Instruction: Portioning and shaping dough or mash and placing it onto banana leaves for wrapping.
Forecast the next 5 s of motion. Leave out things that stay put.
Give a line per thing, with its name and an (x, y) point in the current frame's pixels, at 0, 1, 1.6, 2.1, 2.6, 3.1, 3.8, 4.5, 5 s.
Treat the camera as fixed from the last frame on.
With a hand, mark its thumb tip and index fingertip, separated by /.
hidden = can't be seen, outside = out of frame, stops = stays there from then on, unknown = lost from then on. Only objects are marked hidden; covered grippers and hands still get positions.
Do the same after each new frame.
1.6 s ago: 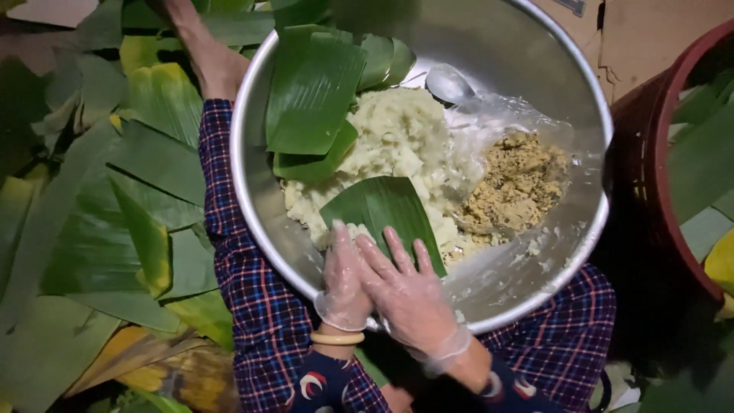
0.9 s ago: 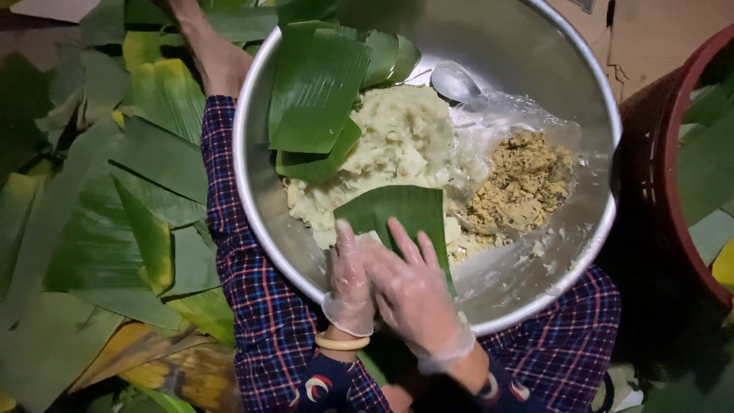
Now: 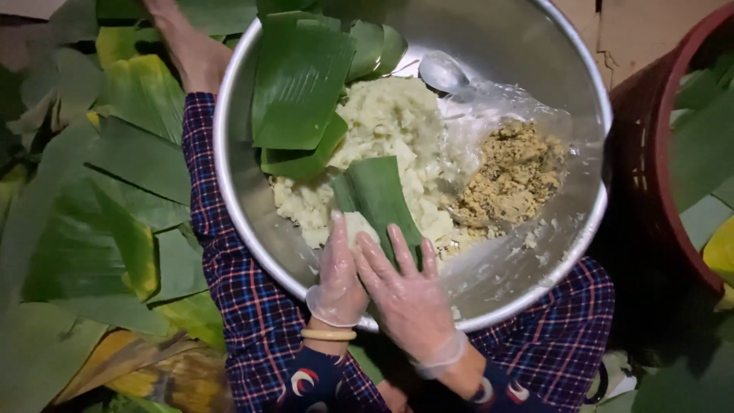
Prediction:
banana leaf wrapper: (376, 209) (372, 222) (356, 228) (359, 243) (334, 249) hidden hidden hidden hidden
pale dough portion: hidden hidden hidden hidden hidden hidden (364, 268) (429, 273) (372, 240)
left hand: (362, 250)/(339, 214) (362, 245)/(365, 229) (353, 212)/(381, 224) (348, 214)/(376, 232) (316, 228)/(335, 244) unknown
right hand: (381, 283)/(352, 251) (386, 248)/(382, 241) (366, 258)/(370, 237) (362, 263)/(362, 245) (353, 270)/(363, 244) (357, 234)/(361, 226) (383, 287)/(348, 269) (409, 276)/(405, 275) (361, 256)/(362, 234)

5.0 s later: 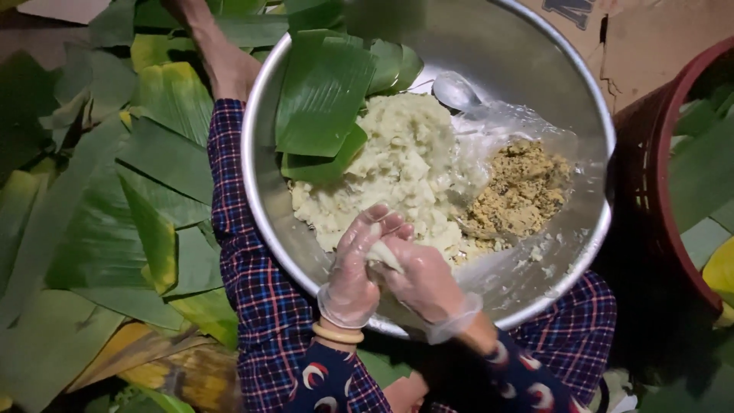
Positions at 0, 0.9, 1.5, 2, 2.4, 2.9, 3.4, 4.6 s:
pale dough portion: (382, 252) (403, 247) (385, 257) (372, 264) (378, 258) (386, 251) stops
pinch of tan filling: hidden hidden hidden hidden hidden hidden (485, 222) (420, 237)
left hand: (372, 224)/(381, 208) (393, 247)/(403, 222) (344, 221)/(396, 208) (346, 216)/(390, 203) (408, 267)/(414, 215) (374, 226)/(386, 225) (373, 224)/(380, 217) (368, 222)/(383, 210)
right hand: (371, 268)/(373, 247) (427, 242)/(413, 226) (366, 258)/(362, 239) (371, 284)/(377, 259) (385, 261)/(399, 187) (490, 222)/(486, 221) (486, 233)/(485, 226) (421, 250)/(409, 235)

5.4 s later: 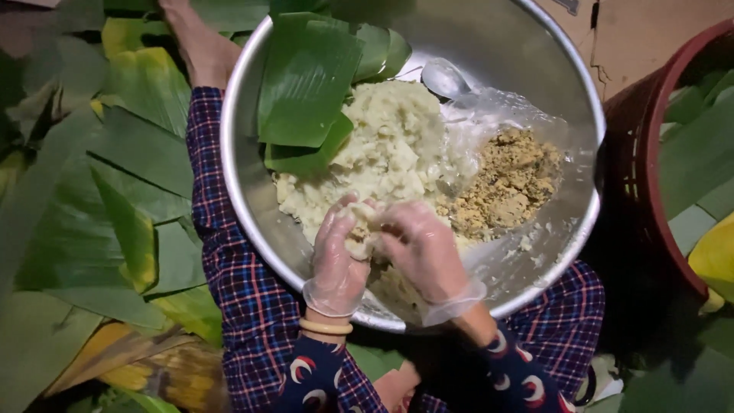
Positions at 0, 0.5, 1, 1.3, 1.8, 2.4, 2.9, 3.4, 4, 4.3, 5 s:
pale dough portion: (361, 232) (373, 238) (372, 249) (373, 250) (375, 243) (379, 249) (373, 247) (372, 250) (370, 250) (371, 255) (371, 236)
pinch of tan filling: (360, 232) (363, 250) (367, 253) (370, 257) (376, 241) hidden hidden hidden hidden hidden (369, 234)
left hand: (360, 236)/(360, 210) (365, 222)/(380, 191) (362, 223)/(376, 196) (350, 210)/(379, 195) (381, 239)/(381, 201) (382, 236)/(383, 199) (356, 210)/(377, 195) (358, 211)/(377, 198) (361, 211)/(379, 197) (366, 216)/(383, 201) (352, 220)/(354, 195)
right hand: (374, 240)/(370, 222) (368, 254)/(382, 194) (379, 254)/(357, 222) (365, 243)/(360, 225) (357, 250)/(362, 217) (362, 250)/(361, 232) (378, 246)/(360, 216) (371, 253)/(356, 232) (369, 251)/(356, 232) (372, 254)/(356, 234) (371, 239)/(370, 211)

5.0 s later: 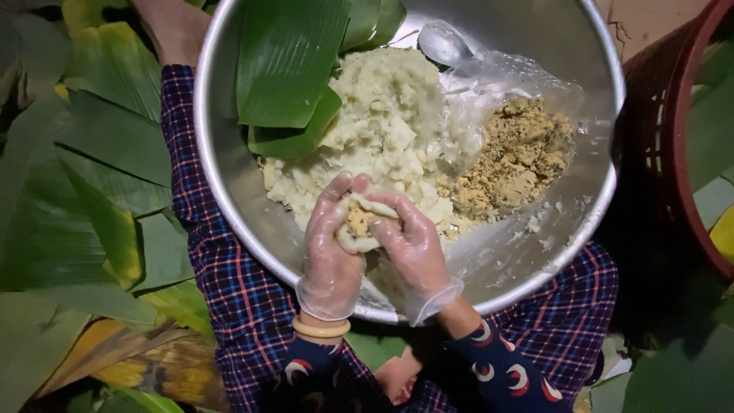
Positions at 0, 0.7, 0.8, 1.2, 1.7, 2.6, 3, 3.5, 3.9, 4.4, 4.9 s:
pale dough portion: (362, 224) (344, 222) (338, 222) (342, 221) (315, 229) (350, 240) (367, 241) (363, 245) (348, 238) (353, 243) (351, 245)
left hand: (341, 207)/(343, 178) (350, 210)/(348, 204) (344, 207)/(345, 198) (342, 199)/(345, 187) (304, 206)/(297, 190) (320, 204)/(354, 175) (326, 198)/(365, 177) (319, 198)/(359, 178) (312, 204)/(359, 174) (303, 191)/(348, 169) (322, 192)/(348, 178)
right hand: (363, 227)/(361, 195) (355, 239)/(355, 226) (343, 243)/(345, 221) (352, 239)/(346, 217) (376, 219)/(377, 202) (337, 253)/(331, 214) (354, 233)/(342, 216) (352, 235)/(336, 215) (339, 248)/(331, 202) (344, 252)/(338, 229) (346, 253)/(341, 237)

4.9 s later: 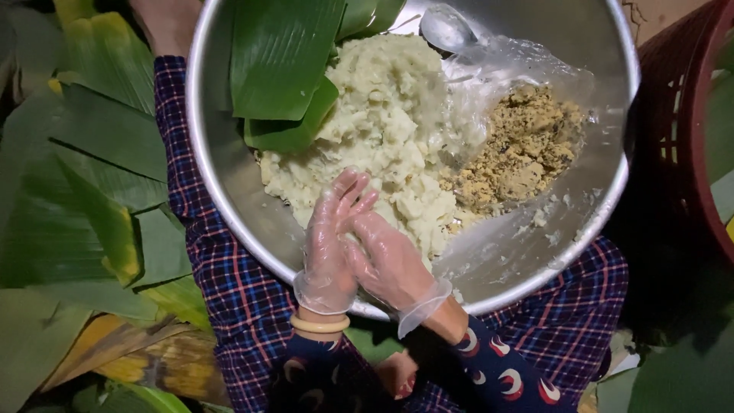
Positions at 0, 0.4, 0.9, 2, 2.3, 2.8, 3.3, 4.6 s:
pale dough portion: (351, 240) (351, 240) (349, 241) (351, 242) (355, 236) (362, 227) hidden (363, 235)
left hand: (320, 186)/(347, 171) (335, 188)/(349, 171) (335, 187)/(349, 169) (338, 193)/(351, 175) (339, 190)/(356, 172) (316, 192)/(361, 169) (353, 209)/(360, 178) (353, 198)/(346, 176)
right hand: (346, 248)/(341, 232) (347, 247)/(340, 231) (350, 249)/(341, 231) (351, 249)/(344, 235) (354, 235)/(343, 223) (353, 232)/(345, 198) (352, 235)/(361, 172) (358, 238)/(353, 220)

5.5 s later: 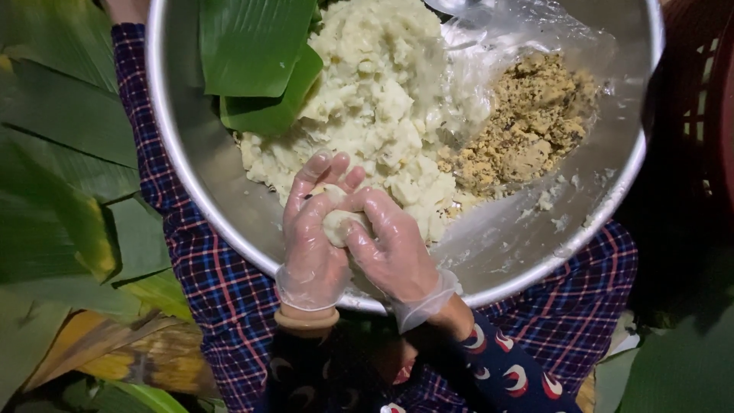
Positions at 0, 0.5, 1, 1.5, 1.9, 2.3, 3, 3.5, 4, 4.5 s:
pale dough portion: (343, 224) (340, 225) (338, 225) (338, 225) (337, 222) (342, 216) (346, 222) (343, 212) (352, 209) (343, 202)
left hand: (336, 198)/(324, 162) (334, 192)/(327, 162) (332, 188)/(327, 163) (332, 187)/(327, 163) (331, 186)/(327, 162) (329, 183)/(327, 158) (327, 182)/(344, 144) (304, 179)/(309, 150) (306, 197)/(324, 149) (366, 205)/(349, 149)
right hand: (349, 229)/(338, 213) (347, 224)/(334, 208) (348, 223)/(335, 207) (349, 223)/(334, 208) (350, 224)/(335, 206) (346, 222)/(340, 201) (356, 218)/(340, 192) (344, 233)/(354, 200) (353, 224)/(339, 180) (348, 217)/(348, 208)

